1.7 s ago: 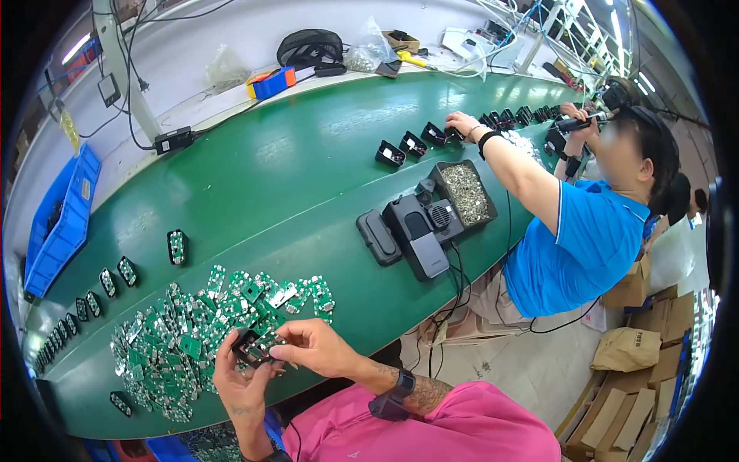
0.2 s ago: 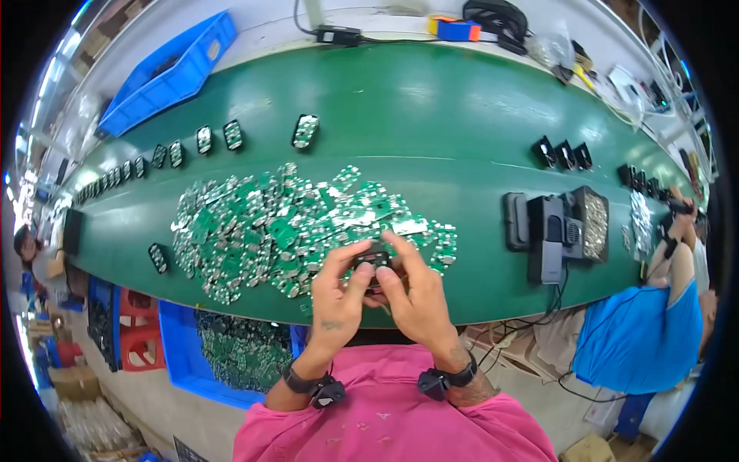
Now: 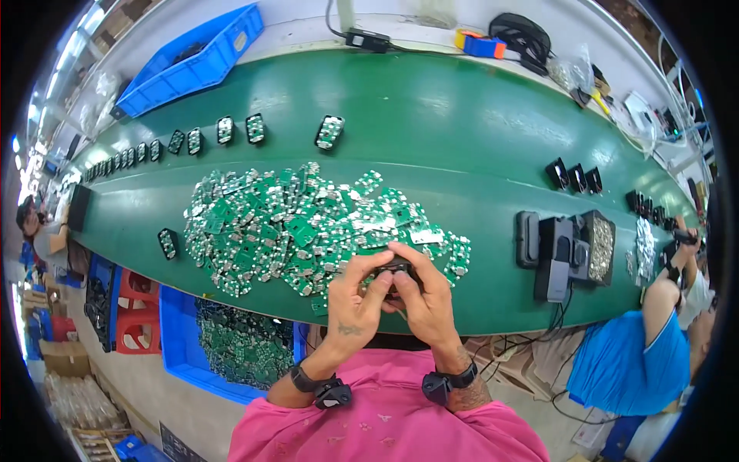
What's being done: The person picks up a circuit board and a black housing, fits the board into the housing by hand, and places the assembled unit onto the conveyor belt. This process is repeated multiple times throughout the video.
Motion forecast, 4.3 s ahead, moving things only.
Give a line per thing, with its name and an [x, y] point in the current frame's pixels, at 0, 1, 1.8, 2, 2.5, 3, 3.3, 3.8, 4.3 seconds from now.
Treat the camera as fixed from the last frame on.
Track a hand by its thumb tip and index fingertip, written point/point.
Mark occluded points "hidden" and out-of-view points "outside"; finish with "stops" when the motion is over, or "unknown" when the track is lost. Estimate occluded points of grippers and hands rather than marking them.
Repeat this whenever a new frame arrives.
black housing with circuit board: [394, 275] [284, 124] [269, 120] stops
black housing with circuit board: [225, 129] [225, 129] [221, 124] [208, 109] [220, 127] [211, 132] stops
black housing with circuit board: [255, 128] [255, 128] [255, 128] [255, 128] [255, 128] [252, 122] [247, 109] [233, 128] [233, 128]
left hand: [385, 274]/[388, 252] [295, 122]/[297, 110] [232, 123]/[227, 121] [203, 110]/[218, 108] [234, 128]/[217, 122] [261, 124]/[246, 122] [250, 105]/[251, 109] [220, 110]/[206, 110] [179, 129]/[186, 135]
right hand: [399, 273]/[395, 242] [411, 273]/[411, 257] [486, 286]/[484, 287] stops

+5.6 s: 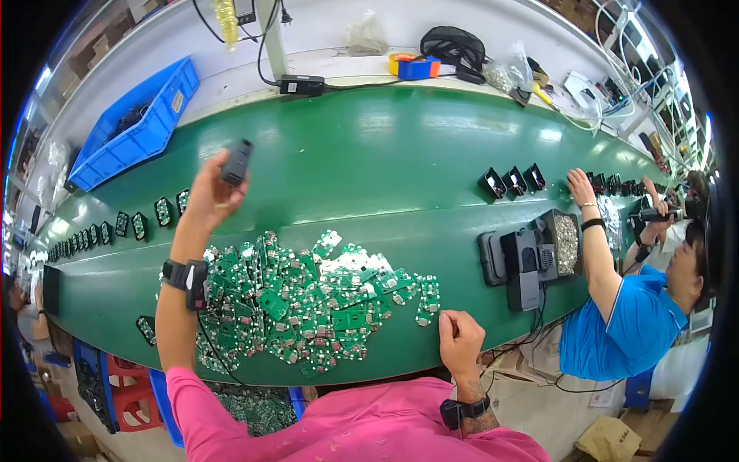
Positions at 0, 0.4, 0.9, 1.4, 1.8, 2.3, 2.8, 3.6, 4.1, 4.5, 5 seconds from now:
black housing with circuit board: [237, 162] [251, 189] [249, 213] stops
black plastic housing: [492, 184] [492, 184] [467, 200] [380, 329] [369, 326] [375, 323] [383, 319] [379, 315] [388, 320] [396, 322] [391, 316]
green circuit board: hidden hidden hidden [431, 288] [449, 296] [395, 332] [395, 330] [389, 326] [393, 333] [394, 336] [391, 325]
left hand: [234, 153]/[247, 172] [268, 191]/[239, 201] [353, 315]/[320, 265] [387, 340]/[378, 299] [387, 336]/[395, 333] [391, 338]/[397, 327] [395, 344]/[380, 297] [384, 334]/[367, 292] [389, 342]/[373, 299] [389, 342]/[384, 301] [384, 329]/[381, 293]
right hand: [446, 316]/[446, 315] [486, 246]/[491, 240] [465, 205]/[475, 194] [432, 293]/[433, 269] [449, 294]/[459, 283] [411, 314]/[415, 308] [408, 323]/[414, 312] [399, 338]/[404, 336] [405, 343]/[410, 343] [407, 343]/[415, 345] [397, 333]/[402, 333]

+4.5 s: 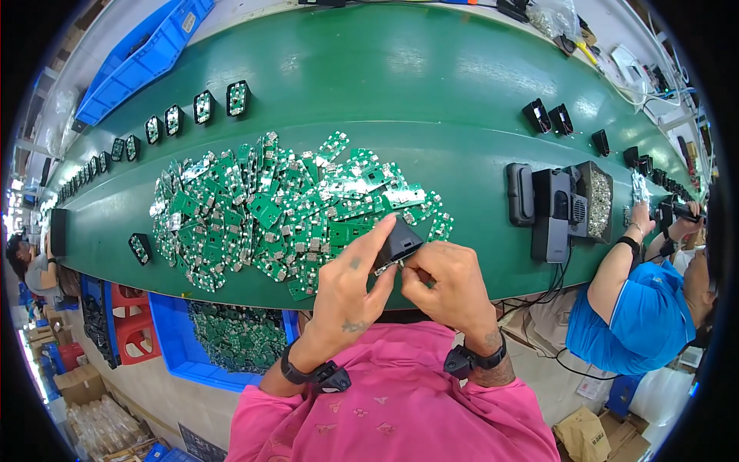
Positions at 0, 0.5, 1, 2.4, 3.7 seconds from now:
black plastic housing: [400, 240] [395, 232] [370, 224] [402, 251] [262, 99]
green circuit board: [396, 260] [394, 246] [366, 230] [398, 247] [262, 98]
left hand: [389, 267]/[388, 214] [385, 251]/[385, 205] [345, 219]/[349, 192] [392, 248]/[393, 218] [250, 98]/[252, 81]
right hand: [410, 271]/[420, 274] [400, 258]/[406, 259] [379, 253]/[382, 242] [411, 255]/[424, 242] [509, 134]/[522, 120]

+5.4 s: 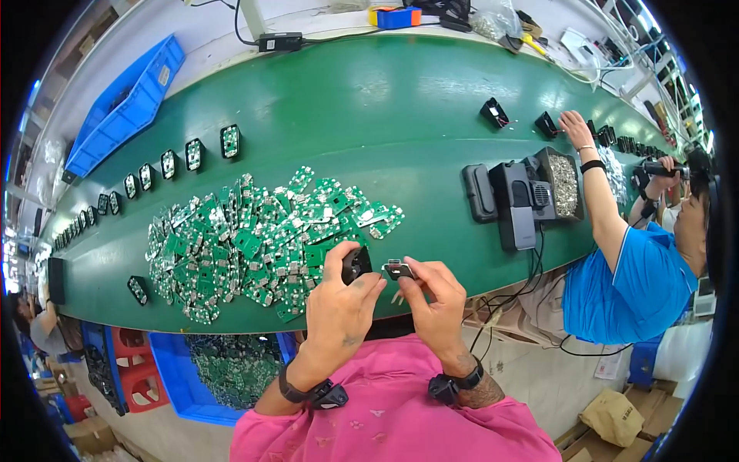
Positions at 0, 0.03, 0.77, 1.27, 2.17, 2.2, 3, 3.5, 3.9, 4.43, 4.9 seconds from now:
black plastic housing: [356, 264] [356, 266] [369, 266] [384, 261] [372, 241] [372, 241] [361, 243] [365, 260] [365, 251] [351, 255] [367, 253]
green circuit board: [398, 269] [397, 270] [386, 282] [382, 276] [388, 264] [388, 264] [358, 260] [353, 269] [353, 265] [345, 262] [373, 255]
left hand: [382, 284]/[377, 278] [380, 285]/[376, 279] [389, 299]/[376, 241] [384, 284]/[384, 243] [369, 271]/[371, 230] [369, 272]/[374, 231] [359, 266]/[354, 227] [370, 283]/[363, 238] [356, 268]/[356, 235] [348, 275]/[345, 234] [358, 253]/[361, 232]
right hand: [406, 278]/[407, 267] [405, 279]/[408, 268] [407, 292]/[398, 276] [397, 281]/[392, 266] [392, 278]/[394, 275] [393, 279]/[395, 276] [387, 251]/[395, 251] [368, 264]/[370, 265] [363, 266]/[378, 279] [364, 265]/[376, 274] [374, 261]/[376, 235]

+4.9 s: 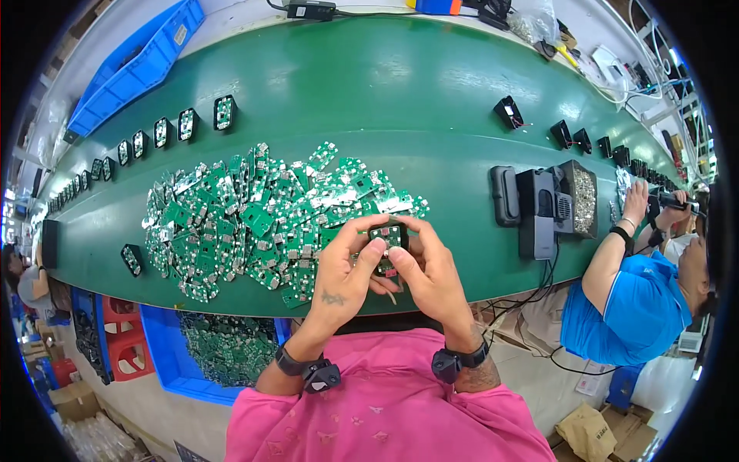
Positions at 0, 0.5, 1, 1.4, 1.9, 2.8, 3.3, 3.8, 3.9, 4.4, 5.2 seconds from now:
black plastic housing: [388, 243] [386, 240] [385, 238] [391, 242] [336, 193] [274, 92] stops
black housing with circuit board: [132, 260] [132, 260] [132, 260] [132, 260] [132, 260] [227, 237] [340, 234] [338, 224] [345, 223] [354, 234] [374, 226]
green circuit board: [388, 244] [386, 241] [385, 239] [391, 242] [319, 198] hidden hidden hidden hidden hidden hidden
left hand: [382, 243]/[385, 220] [379, 238]/[383, 217] [377, 237]/[380, 213] [383, 242]/[387, 216] [306, 206]/[298, 178] [252, 245]/[211, 210] [328, 243]/[322, 213] [325, 226]/[324, 199] [330, 222]/[329, 194] [328, 216]/[361, 202] [347, 217]/[363, 195]
right hand: [395, 252]/[399, 225] [395, 248]/[394, 207] [391, 244]/[394, 207] [395, 244]/[395, 211] [327, 195]/[314, 168] [270, 218]/[259, 180] [351, 242]/[337, 202] [353, 245]/[349, 202] [352, 248]/[352, 201] [361, 266]/[368, 204] [405, 234]/[411, 192]

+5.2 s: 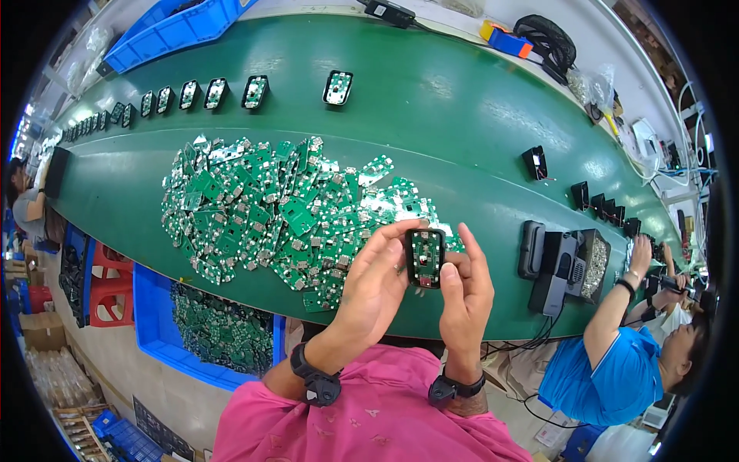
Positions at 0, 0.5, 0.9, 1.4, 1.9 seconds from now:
black housing with circuit board: [425, 258] [436, 252] [417, 168] [374, 95] [374, 95]
left hand: [399, 242]/[414, 222] [416, 275]/[432, 251] [362, 265]/[358, 239] [326, 273]/[330, 265] [392, 388]/[410, 386]
right hand: [444, 268]/[457, 229] [440, 271]/[451, 232] [425, 167]/[423, 145] [396, 106]/[410, 86] [525, 165]/[549, 137]

